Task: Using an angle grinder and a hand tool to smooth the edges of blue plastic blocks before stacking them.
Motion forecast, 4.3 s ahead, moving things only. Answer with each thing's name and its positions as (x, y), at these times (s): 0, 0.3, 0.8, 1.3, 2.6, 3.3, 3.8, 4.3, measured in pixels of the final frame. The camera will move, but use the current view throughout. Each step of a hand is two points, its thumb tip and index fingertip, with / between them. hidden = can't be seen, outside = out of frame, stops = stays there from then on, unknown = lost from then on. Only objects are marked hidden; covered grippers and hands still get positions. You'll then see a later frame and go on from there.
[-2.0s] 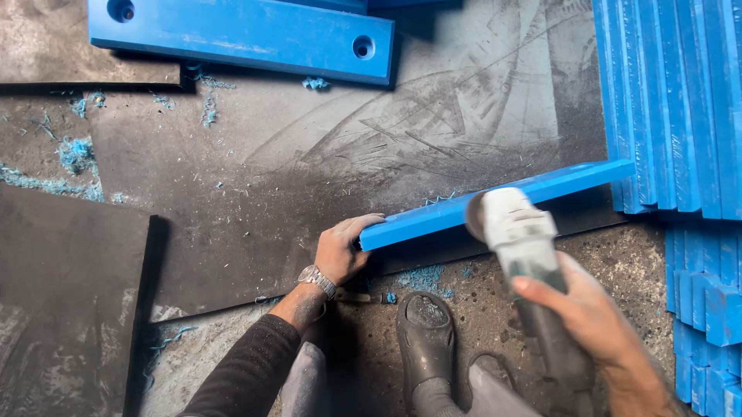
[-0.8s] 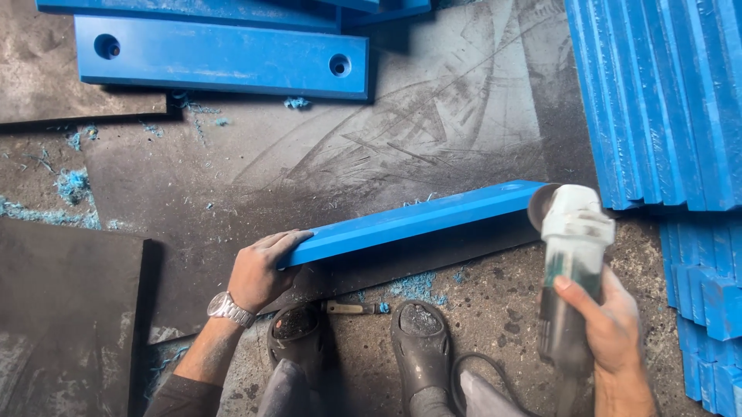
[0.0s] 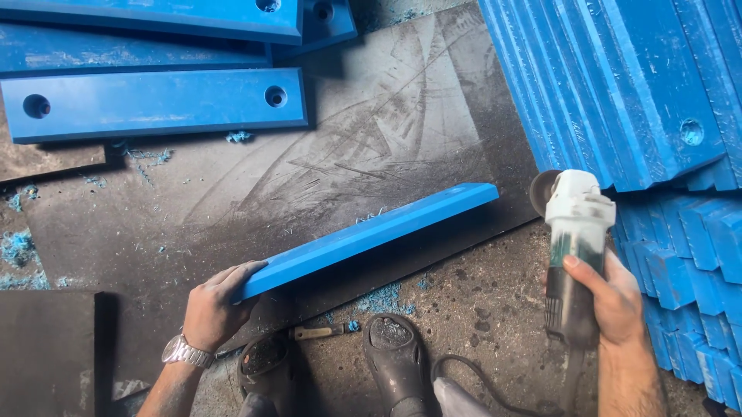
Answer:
white and green angle grinder: (575, 249) (506, 292) (586, 311) (660, 394) outside (596, 402) outside (628, 395)
blue plastic block with two holes: (369, 240) (348, 233) (338, 211) (462, 273) (414, 279) (428, 282) (411, 279) (454, 279)
left hand: (259, 294)/(263, 261) (248, 288)/(236, 261) (365, 224)/(330, 159) (424, 285)/(468, 248) (420, 291)/(461, 254) (420, 292)/(463, 257) (431, 291)/(463, 252) (428, 293)/(476, 257)
right hand: (566, 259)/(561, 245) (505, 319)/(499, 283) (566, 356)/(566, 300) outside/(621, 339) outside/(564, 348) outside/(574, 345) outside/(562, 356) outside/(614, 354)

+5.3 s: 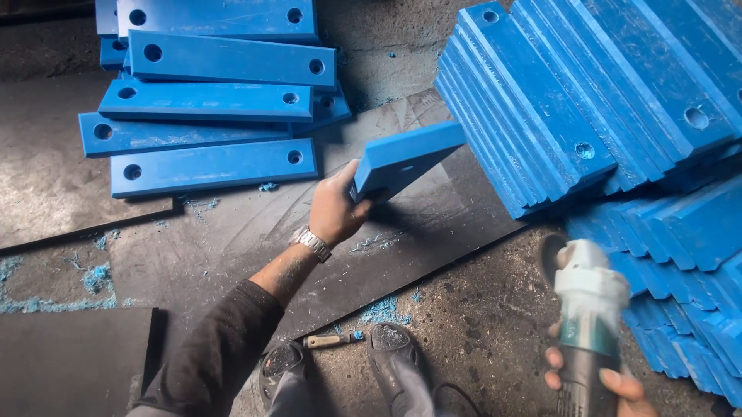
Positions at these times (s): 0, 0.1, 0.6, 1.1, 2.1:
white and green angle grinder: (588, 319) (561, 329) (523, 303) (533, 300) (532, 301)
blue plastic block with two holes: (397, 164) (396, 165) (332, 244) (350, 261) (362, 254)
left hand: (377, 192)/(369, 163) (377, 194)/(364, 164) (358, 236)/(355, 225) (381, 262)/(387, 241) (304, 315)/(281, 289)
right hand: (605, 378)/(559, 327) (569, 378)/(549, 333) (510, 349)/(539, 310) (512, 341)/(542, 313) (478, 332)/(490, 305)

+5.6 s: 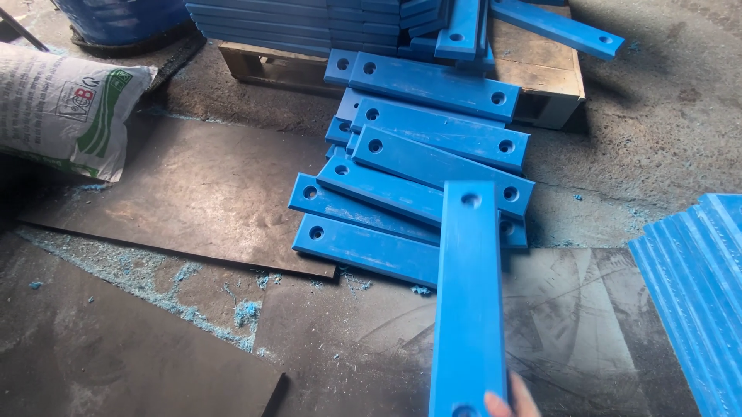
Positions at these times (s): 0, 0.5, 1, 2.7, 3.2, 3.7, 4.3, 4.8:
blue plastic block with two holes: (470, 303) outside outside hidden hidden hidden hidden hidden
blue plastic block with two holes: hidden outside outside hidden (529, 351) (431, 406) (457, 382) (443, 387)
right hand: (493, 367)/(496, 339) (571, 123)/(573, 100) outside unknown

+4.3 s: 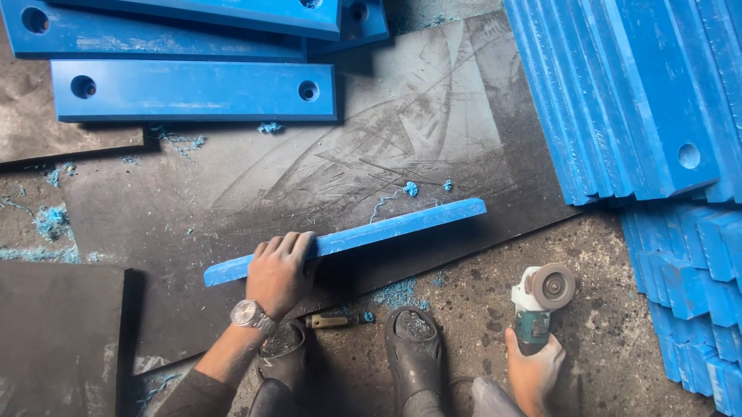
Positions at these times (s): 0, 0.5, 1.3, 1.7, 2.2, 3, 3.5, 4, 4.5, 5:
white and green angle grinder: (537, 310) (535, 292) (521, 263) (499, 262) (460, 268) (425, 276) (543, 270) (520, 264) (392, 286) (451, 275)
blue plastic block with two holes: (345, 241) (342, 242) (346, 239) (344, 237) (341, 236) (335, 239) (359, 236) (430, 219) (427, 216) (417, 221)
left hand: (310, 261)/(311, 231) (277, 266)/(273, 242) (283, 266)/(277, 243) (279, 262)/(276, 242) (277, 261)/(273, 240) (273, 265)/(272, 246) (301, 264)/(300, 240) (325, 263)/(329, 236) (319, 261)/(327, 235) (319, 260)/(324, 236)
right hand: (508, 333)/(549, 335) (546, 321)/(514, 301) (510, 278)/(510, 260) (488, 279)/(491, 261) (450, 283)/(451, 265) (420, 298)/(425, 272) (534, 281)/(519, 266) (506, 274)/(510, 259) (384, 313)/(403, 273) (437, 298)/(452, 271)

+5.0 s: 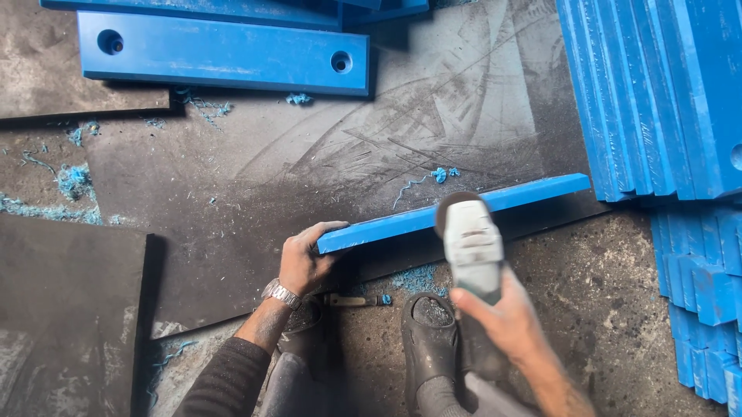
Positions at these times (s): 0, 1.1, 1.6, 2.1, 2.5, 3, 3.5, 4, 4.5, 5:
white and green angle grinder: (475, 269) (420, 284) (370, 297) (408, 299) (408, 289) (505, 280) (568, 254) (615, 272) (624, 308) (608, 309)
blue plastic block with two holes: (453, 212) (444, 214) (450, 215) (448, 218) (456, 213) (450, 221) (451, 214) (398, 203) (475, 194) (461, 195)
left hand: (336, 247)/(343, 223) (324, 254)/(332, 227) (327, 253)/(328, 229) (325, 255)/(332, 228) (328, 250)/(333, 223) (340, 261)/(342, 232) (336, 258)/(342, 229) (298, 235)/(270, 190) (456, 216)/(486, 156) (461, 231)/(490, 183)
right hand: (459, 291)/(473, 264) (404, 311)/(418, 268) (360, 332)/(374, 278) (402, 324)/(403, 284) (402, 304)/(401, 278) (505, 286)/(500, 269) (568, 255)/(553, 246) (617, 294)/(593, 252) (592, 365)/(588, 297) (564, 370)/(567, 307)

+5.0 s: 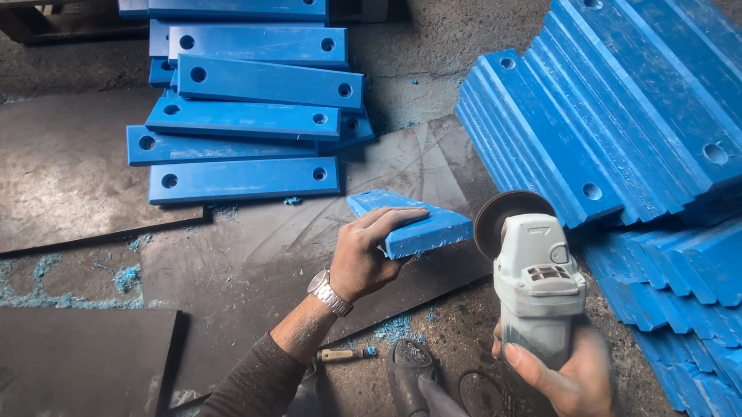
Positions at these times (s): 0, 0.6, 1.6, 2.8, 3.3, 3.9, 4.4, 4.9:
white and green angle grinder: (538, 303) (478, 309) (598, 314) (586, 359) (575, 358) (550, 330) (535, 306) (455, 308)
blue plastic block with two holes: (412, 224) (392, 220) (419, 233) (412, 176) (396, 266) (389, 283) stops
left hand: (418, 249)/(424, 212) (412, 251)/(422, 213) (423, 262)/(439, 227) (388, 198)/(384, 167) (436, 271)/(440, 254) (362, 297)/(365, 277) (358, 295)/(361, 277) (354, 293)/(356, 277)
right hand: (515, 354)/(516, 312) (469, 373)/(478, 304) (581, 359)/(574, 310) (580, 387)/(567, 360) (563, 373)/(553, 357) (535, 333)/(540, 323) (518, 309)/(526, 302) (441, 321)/(457, 301)

